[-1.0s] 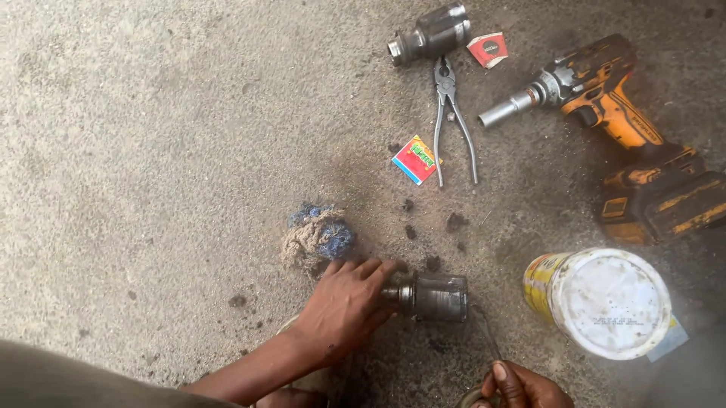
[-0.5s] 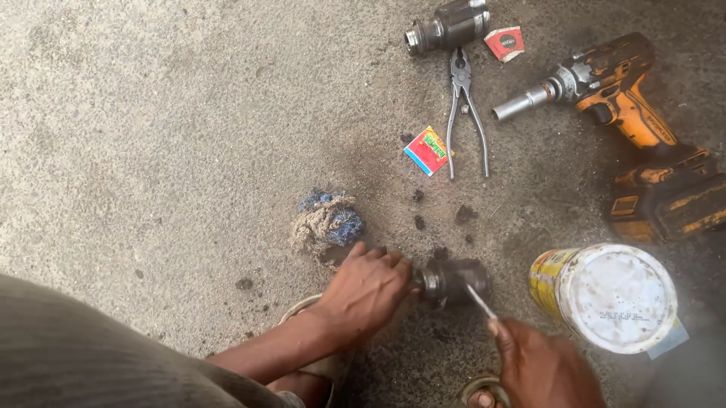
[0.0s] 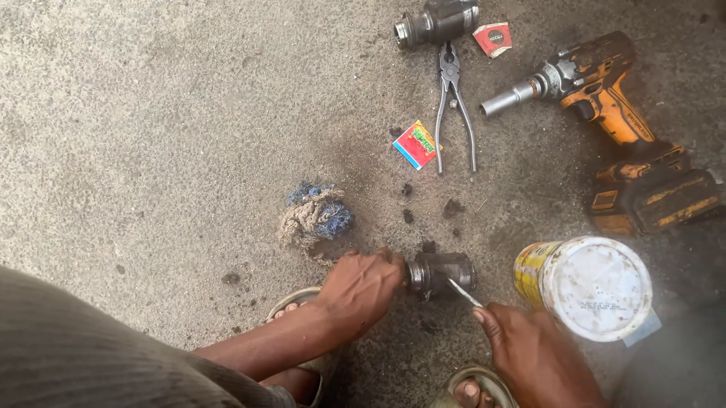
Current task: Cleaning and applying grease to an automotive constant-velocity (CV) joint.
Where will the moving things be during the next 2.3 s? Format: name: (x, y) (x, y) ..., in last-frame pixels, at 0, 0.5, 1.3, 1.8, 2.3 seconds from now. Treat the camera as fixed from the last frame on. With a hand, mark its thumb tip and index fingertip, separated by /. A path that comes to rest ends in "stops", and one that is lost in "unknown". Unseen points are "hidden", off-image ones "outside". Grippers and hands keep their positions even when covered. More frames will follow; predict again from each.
thin metal rod tool: (470, 298) (478, 291) (475, 298) (469, 300) (461, 330)
right hand: (475, 307)/(489, 331) (495, 307)/(497, 318) (490, 318)/(496, 331) (483, 319)/(497, 328) (468, 349)/(493, 365)

